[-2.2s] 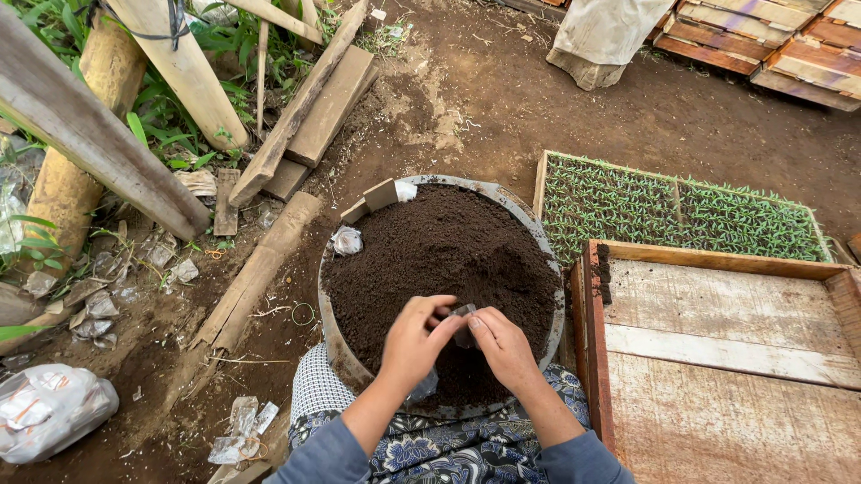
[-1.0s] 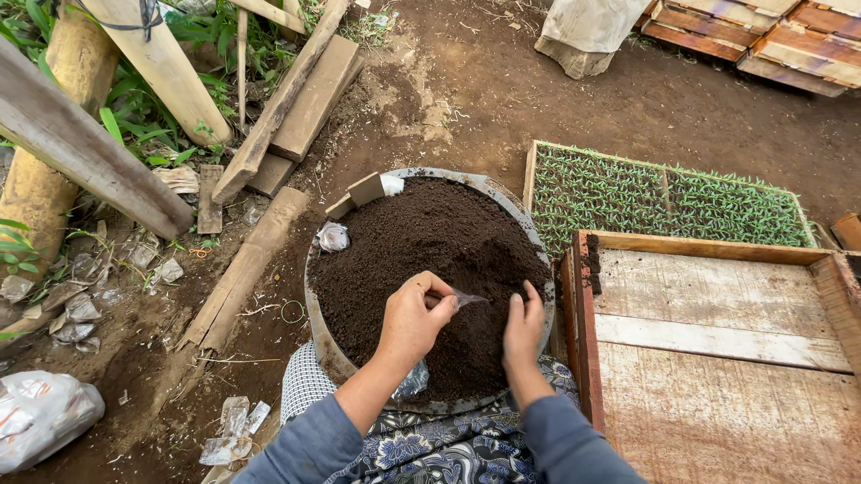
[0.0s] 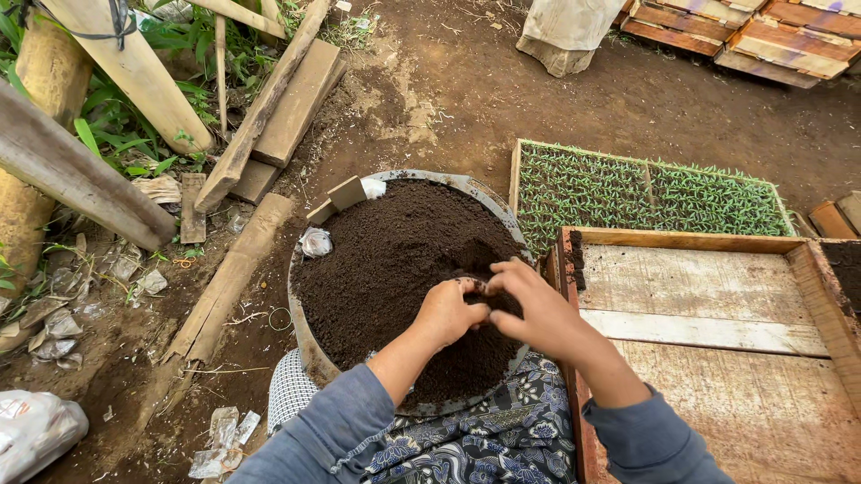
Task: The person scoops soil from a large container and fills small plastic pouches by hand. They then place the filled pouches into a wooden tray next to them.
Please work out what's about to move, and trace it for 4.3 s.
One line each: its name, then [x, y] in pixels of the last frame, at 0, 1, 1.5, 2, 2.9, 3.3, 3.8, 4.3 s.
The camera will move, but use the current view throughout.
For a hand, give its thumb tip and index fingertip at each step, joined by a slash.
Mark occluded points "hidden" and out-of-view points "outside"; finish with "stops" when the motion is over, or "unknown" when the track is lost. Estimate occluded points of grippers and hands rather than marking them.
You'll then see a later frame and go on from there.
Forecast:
small plastic pouch: [476, 293] [434, 286] [463, 290] [607, 291] [582, 291] [582, 303] stops
small plastic pouch: hidden hidden hidden hidden [399, 370] [421, 350] [423, 358] [427, 326]
left hand: [488, 310]/[487, 295] [385, 274]/[423, 270] [414, 275]/[462, 261] [461, 312]/[467, 300] [377, 353]/[378, 350] [409, 334]/[411, 328] [416, 325]/[415, 325] [428, 310]/[426, 317]
right hand: [492, 312]/[490, 293] [455, 289]/[446, 262] [477, 286]/[475, 263] [590, 295]/[606, 283] [582, 297]/[589, 289] [475, 312]/[471, 289] [431, 324]/[427, 330] [436, 330]/[441, 323]

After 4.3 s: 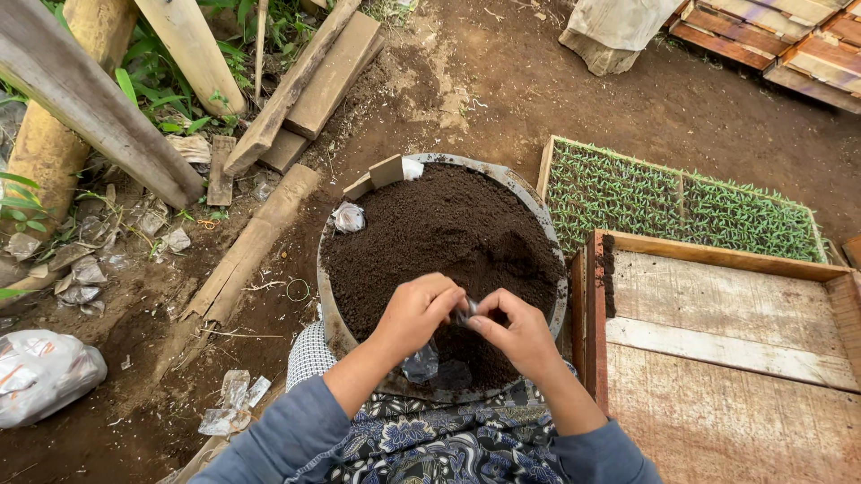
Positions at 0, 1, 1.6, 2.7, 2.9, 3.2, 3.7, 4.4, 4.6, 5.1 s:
small plastic pouch: [463, 312] [498, 302] [482, 294] [478, 284] [511, 284] [644, 308] [609, 324] stops
small plastic pouch: hidden hidden hidden hidden hidden hidden [487, 371] [493, 322] [491, 334] [489, 318]
left hand: [468, 296]/[464, 303] [501, 302]/[483, 313] [449, 278]/[468, 272] [432, 265]/[473, 253] [474, 266]/[499, 253] [473, 369]/[492, 353] [477, 365]/[481, 364] [491, 324]/[487, 318] [488, 327]/[480, 322] [505, 337]/[488, 304]
right hand: [470, 317]/[476, 310] [533, 242]/[510, 249] [482, 304]/[491, 269] [487, 284]/[488, 261] [504, 285]/[505, 262] [630, 308]/[641, 295] [612, 329]/[613, 319] [555, 321]/[557, 296] [503, 317]/[493, 309] [494, 320]/[494, 326]

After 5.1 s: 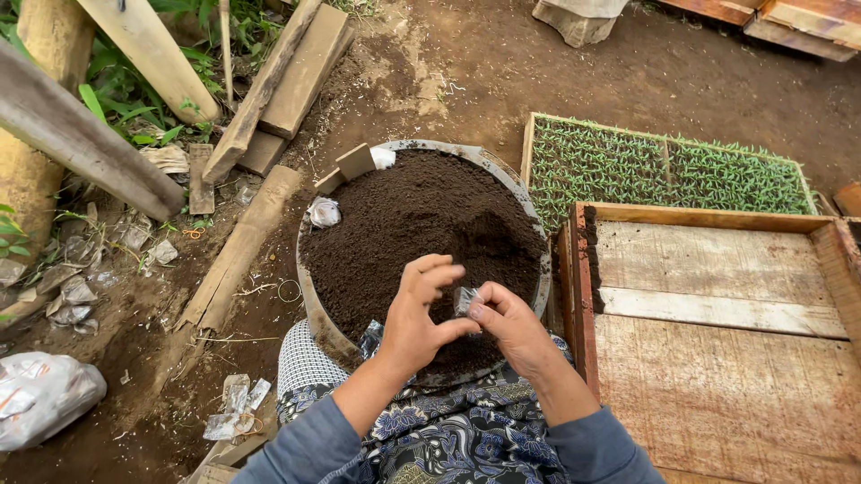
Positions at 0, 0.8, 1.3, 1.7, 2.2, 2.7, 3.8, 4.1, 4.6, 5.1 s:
small plastic pouch: [465, 301] [441, 298] [472, 294] [463, 273] [419, 285] [437, 272] [629, 322] [606, 320] [598, 324] [598, 324]
small plastic pouch: hidden hidden hidden hidden hidden hidden hidden [395, 358] [394, 358] [428, 319]
left hand: [479, 319]/[460, 287] [434, 295]/[447, 285] [478, 304]/[465, 300] [474, 281]/[469, 252] [391, 269]/[414, 266] [390, 261]/[432, 258] [411, 313]/[419, 304] [391, 353]/[377, 324] [376, 332]/[376, 330] [413, 308]/[422, 303]
right hand: [470, 303]/[471, 309] [495, 251]/[481, 247] [511, 212]/[486, 220] [484, 298]/[483, 285] [468, 300]/[484, 252] [463, 273]/[450, 248] [617, 323]/[631, 318] [603, 323]/[607, 314] [591, 313]/[613, 296] [448, 312]/[444, 280]

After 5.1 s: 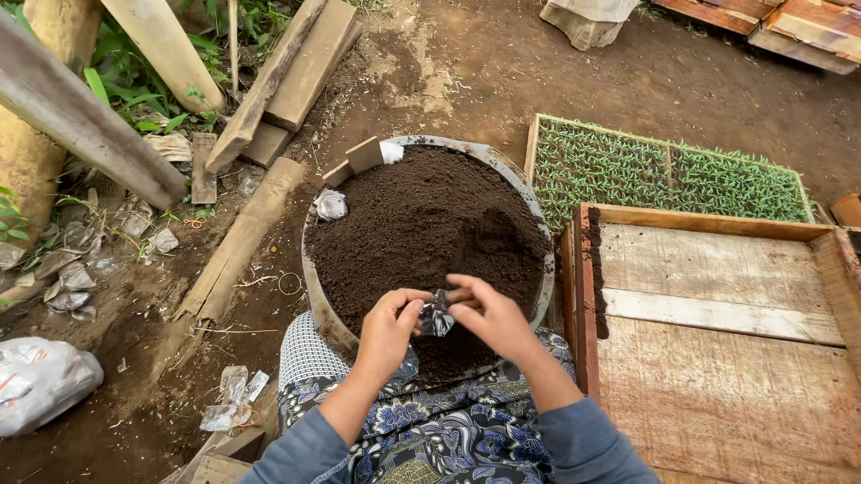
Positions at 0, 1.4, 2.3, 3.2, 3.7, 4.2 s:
small plastic pouch: [435, 316] [457, 298] [469, 274] [449, 273] [461, 276] [631, 317]
left hand: [420, 304]/[429, 299] [443, 291]/[455, 283] [460, 272]/[462, 249] [403, 258]/[441, 257] [414, 259]/[457, 246] [447, 316]/[447, 304]
right hand: [455, 309]/[451, 277] [510, 231]/[486, 230] [478, 288]/[485, 281] [467, 273]/[457, 254] [473, 270]/[473, 249] [611, 322]/[624, 308]

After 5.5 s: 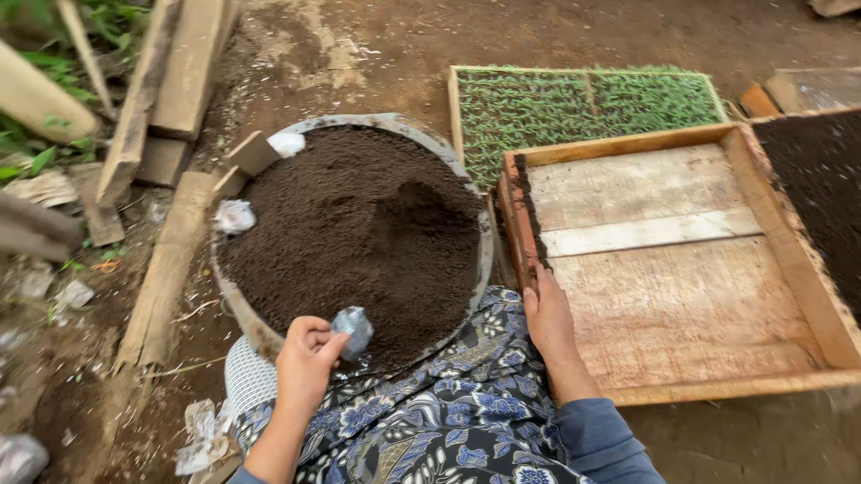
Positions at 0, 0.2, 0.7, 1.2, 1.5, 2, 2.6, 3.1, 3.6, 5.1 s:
small plastic pouch: [350, 331] [348, 336] [342, 325] [333, 318] [340, 295] [350, 293] [376, 279] [365, 279] [335, 276] [589, 305]
left hand: [346, 336]/[332, 330] [346, 329]/[341, 329] [355, 316]/[349, 308] [376, 326]/[348, 317] [337, 292]/[347, 296] [359, 295]/[368, 279] [398, 286]/[390, 266] [348, 269]/[364, 250] [294, 270]/[335, 256] [351, 344]/[337, 322]
right hand: [527, 289]/[537, 265] [456, 285]/[454, 257] [360, 312]/[361, 310] [373, 300]/[379, 305] [389, 288]/[386, 277] [421, 210]/[402, 215] [390, 219]/[383, 234] [379, 286]/[375, 261] [380, 265]/[380, 238] [577, 308]/[588, 292]

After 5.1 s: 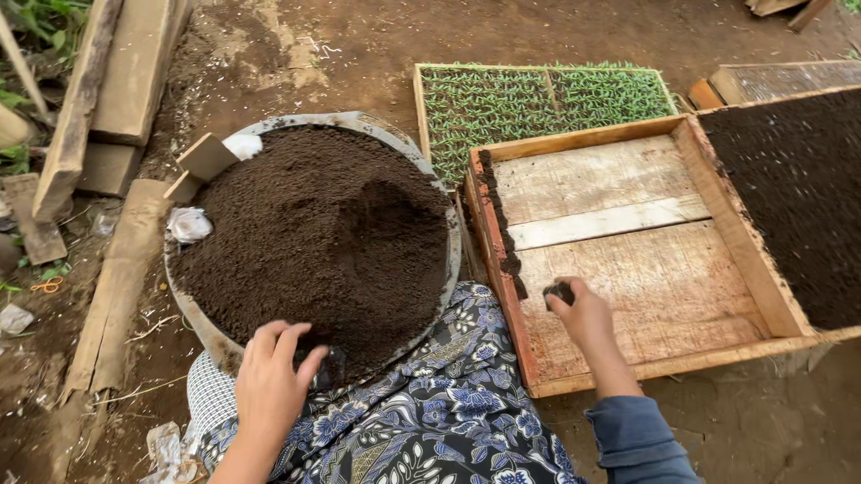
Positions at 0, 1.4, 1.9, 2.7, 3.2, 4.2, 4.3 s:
small plastic pouch: [558, 294] [513, 324] [513, 324] [513, 324] [513, 324] hidden hidden
small plastic pouch: hidden [315, 348] [321, 338] [340, 320] [326, 327] [368, 277] [366, 278]
left hand: [322, 351]/[307, 329] [296, 333]/[302, 328] [295, 310]/[339, 318] [347, 342]/[319, 317] [303, 300]/[322, 314] [368, 288]/[365, 284] [370, 282]/[357, 293]
right hand: [547, 298]/[557, 282] [382, 299]/[375, 270] [326, 329]/[320, 326] [353, 312]/[358, 316] [343, 317]/[344, 320] [379, 176]/[362, 197] [369, 190]/[356, 214]

